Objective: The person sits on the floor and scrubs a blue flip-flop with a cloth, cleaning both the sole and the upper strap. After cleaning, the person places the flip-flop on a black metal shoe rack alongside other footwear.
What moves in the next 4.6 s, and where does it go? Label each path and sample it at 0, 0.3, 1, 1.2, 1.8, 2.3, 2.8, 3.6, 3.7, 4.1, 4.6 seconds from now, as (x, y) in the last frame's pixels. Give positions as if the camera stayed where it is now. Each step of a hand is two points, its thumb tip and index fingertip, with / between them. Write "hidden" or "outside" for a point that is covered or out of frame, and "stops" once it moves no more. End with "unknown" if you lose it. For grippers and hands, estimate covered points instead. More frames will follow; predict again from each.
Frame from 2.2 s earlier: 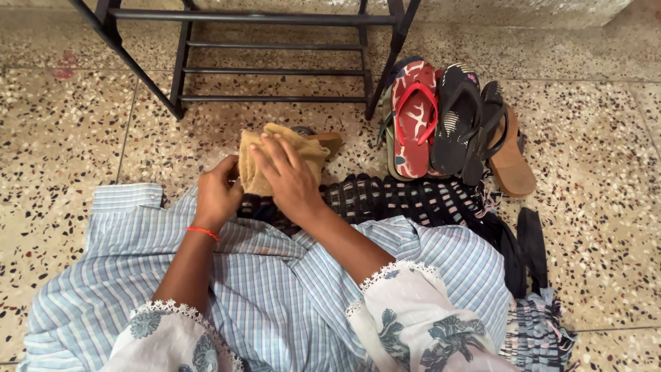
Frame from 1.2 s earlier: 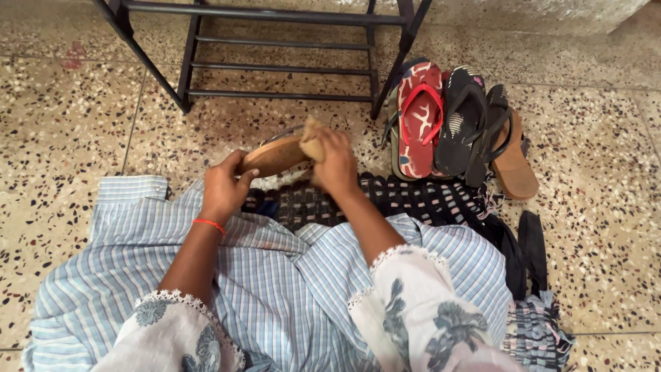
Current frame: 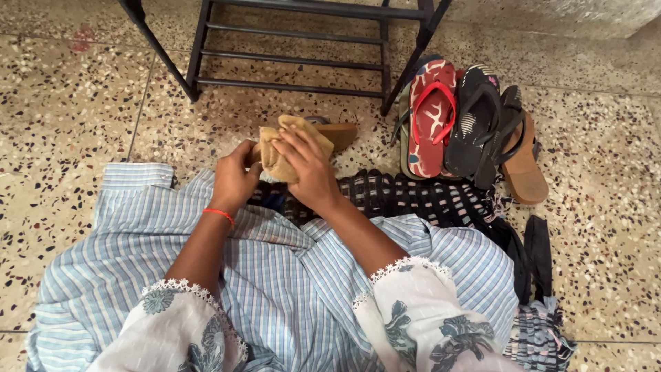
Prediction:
blue flip-flop with tan sole: (328, 136) (292, 144) (291, 146) (294, 146) (311, 137) (312, 153) (277, 151) (256, 154) (274, 154) (293, 149) (309, 151)
tan cleaning cloth: (289, 148) (333, 141) (329, 134) (342, 140) (374, 139) (323, 117) (307, 153) (281, 153) (302, 158) (310, 149) (298, 167)
left hand: (262, 162)/(258, 148) (264, 163)/(256, 150) (264, 165)/(256, 154) (261, 166)/(253, 155) (259, 163)/(257, 155) (281, 175)/(263, 143) (272, 163)/(260, 154) (267, 165)/(263, 141) (271, 165)/(263, 148) (272, 176)/(283, 163) (291, 224)/(298, 178)
right hand: (289, 170)/(277, 145) (338, 153)/(337, 125) (338, 150)/(334, 117) (345, 155)/(349, 119) (379, 119)/(380, 114) (329, 140)/(319, 112) (309, 160)/(297, 127) (295, 168)/(275, 139) (317, 167)/(295, 143) (330, 158)/(312, 136) (308, 180)/(311, 161)

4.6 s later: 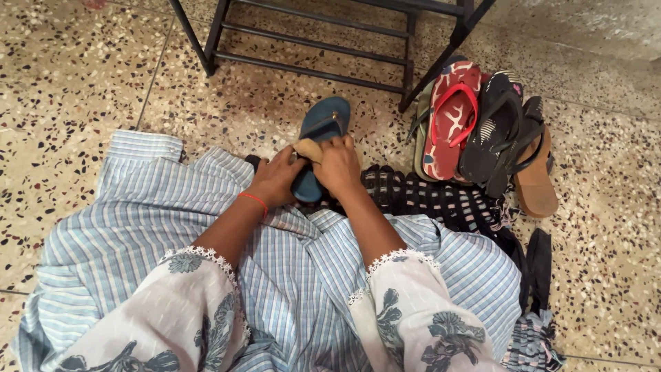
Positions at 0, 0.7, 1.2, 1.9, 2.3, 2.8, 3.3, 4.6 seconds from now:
tan cleaning cloth: (308, 150) (340, 155) (343, 151) (347, 148) (331, 155) (344, 146) (344, 145) (327, 151)
left hand: (295, 206)/(306, 160) (293, 204)/(299, 149) (295, 205)/(300, 151) (295, 208)/(302, 149) (298, 205)/(297, 158) (296, 204)/(300, 151) (298, 205)/(301, 148) (303, 192)/(308, 149)
right hand: (316, 163)/(321, 144) (313, 140)/(313, 135) (320, 151)/(317, 143) (321, 144)/(317, 138) (328, 166)/(315, 147) (323, 147)/(315, 137) (320, 139)/(316, 133) (339, 167)/(338, 156)

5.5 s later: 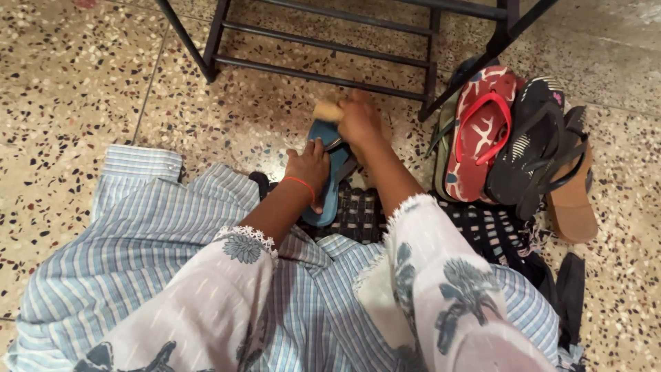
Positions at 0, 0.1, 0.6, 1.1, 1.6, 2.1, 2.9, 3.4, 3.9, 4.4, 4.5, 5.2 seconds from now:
blue flip-flop with tan sole: (332, 167) (334, 166) (333, 163) (335, 163) (335, 162) (336, 162) (333, 145) (332, 146) (334, 143) (331, 173) (331, 171) (334, 165)
tan cleaning cloth: (330, 111) (335, 121) (359, 132) (355, 129) (357, 122) (371, 161) (369, 175) (371, 169) (371, 171) (328, 127) (368, 133) (371, 149)
left hand: (316, 212)/(324, 150) (317, 212)/(324, 151) (318, 209)/(324, 149) (318, 210)/(326, 150) (319, 209)/(326, 149) (320, 212)/(330, 141) (322, 211)/(316, 139) (324, 212)/(316, 138) (324, 211)/(316, 138) (321, 213)/(320, 144) stops
right hand: (345, 124)/(341, 107) (340, 134)/(342, 117) (355, 134)/(359, 125) (365, 138)/(359, 122) (371, 129)/(364, 114) (373, 168)/(382, 152) (334, 173)/(325, 158) (332, 159)/(328, 145) (327, 155)/(327, 146) (347, 134)/(326, 118) (329, 137)/(311, 129) (371, 151)/(368, 138)

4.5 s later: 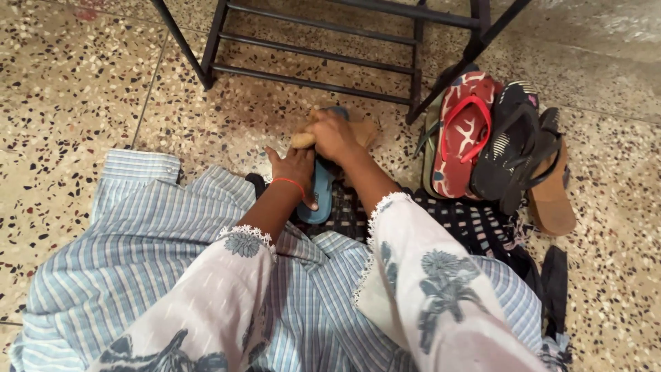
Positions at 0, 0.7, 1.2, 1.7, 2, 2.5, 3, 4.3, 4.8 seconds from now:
blue flip-flop with tan sole: (322, 170) (325, 165) (326, 140) (323, 143) (327, 143) (324, 140) (327, 139) (327, 158) (325, 141)
tan cleaning cloth: (356, 132) (353, 157) (335, 211) (348, 212) (353, 237) (349, 234) (352, 224) hidden hidden
left hand: (313, 212)/(309, 146) (315, 211)/(310, 143) (294, 174)/(300, 138) (309, 198)/(300, 143) (309, 194)/(307, 149) (294, 181)/(304, 144) (295, 183)/(307, 140) (301, 190)/(311, 142) (329, 169)/(296, 106)
right hand: (320, 138)/(302, 131) (360, 151)/(357, 139) (322, 196)/(319, 174) (327, 179)/(318, 164) (311, 196)/(316, 163) (323, 183)/(315, 158) (327, 177)/(318, 162) (336, 183)/(344, 155) (329, 257)/(343, 200)

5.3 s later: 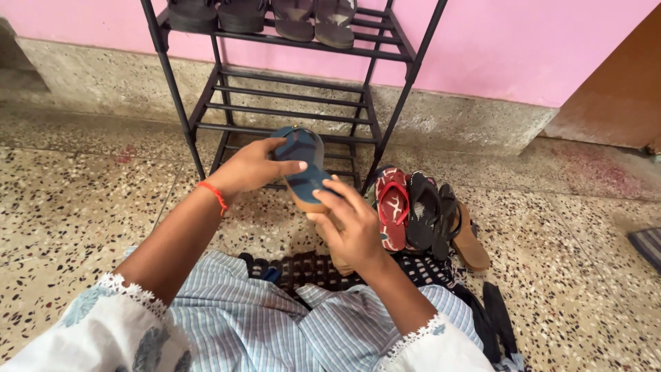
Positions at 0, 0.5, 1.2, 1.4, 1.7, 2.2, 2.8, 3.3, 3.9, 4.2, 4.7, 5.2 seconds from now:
blue flip-flop with tan sole: (303, 167) (352, 103) (386, 75) (369, 89) (365, 117) (388, 55) (377, 22) (380, 33) (364, 30) (357, 27) (355, 25) (359, 21)
small dark grey flip-flop: (293, 19) (293, 19) (293, 19) (293, 19) (293, 19) (293, 19) (286, 17) (277, 12) stops
dark flip-flop with pale markings: (335, 22) (335, 22) (335, 22) (335, 22) (335, 22) (335, 22) (329, 26) (320, 23) (318, 19) stops
left hand: (303, 168)/(287, 143) (312, 128)/(298, 90) (327, 134)/(317, 96) (327, 134)/(316, 94) (328, 145)/(320, 107) (322, 101)/(320, 51) (324, 67)/(320, 50) (297, 51)/(297, 41) (311, 61)/(297, 42) (313, 62)/(301, 41) (313, 59)/(304, 42) (314, 61)/(306, 43)
right hand: (311, 215)/(318, 194) (355, 159)/(369, 138) (381, 124)/(396, 104) (364, 145)/(377, 126) (361, 167)/(373, 145) (378, 102)/(395, 83) (365, 56)/(377, 40) (368, 65)/(381, 49) (351, 61)/(364, 50) (345, 58)/(357, 46) (341, 57)/(349, 45) (331, 48)/(353, 35)

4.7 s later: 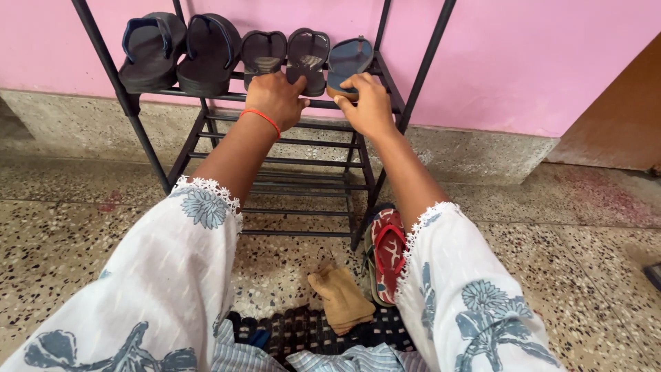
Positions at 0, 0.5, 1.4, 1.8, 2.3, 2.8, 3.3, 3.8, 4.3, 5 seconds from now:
blue flip-flop with tan sole: (349, 66) (353, 62) (364, 50) stops
small dark grey flip-flop: (263, 56) (266, 58) (263, 53) (266, 51) (266, 51) (266, 51) (266, 51) (274, 48) stops
dark flip-flop with pale markings: (307, 60) (310, 62) (307, 57) (310, 52) (310, 52) (310, 52) (310, 52) (317, 48) (322, 60) (320, 43)
left hand: (307, 101)/(298, 85) (309, 103)/(300, 85) (307, 104)/(304, 69) (306, 134)/(301, 84) (309, 167)/(314, 117) (324, 185)/(330, 137) (303, 131)/(309, 82) (268, 86)/(272, 82) (278, 100)/(278, 77) (282, 106)/(275, 79)
right hand: (336, 98)/(344, 85) (325, 89)/(348, 76) (326, 134)/(352, 80) (331, 151)/(351, 88) (333, 160)/(344, 101) (339, 192)/(348, 135) (328, 115)/(334, 73) (302, 95)/(295, 71) (285, 81)/(303, 66) (300, 66)/(317, 24)

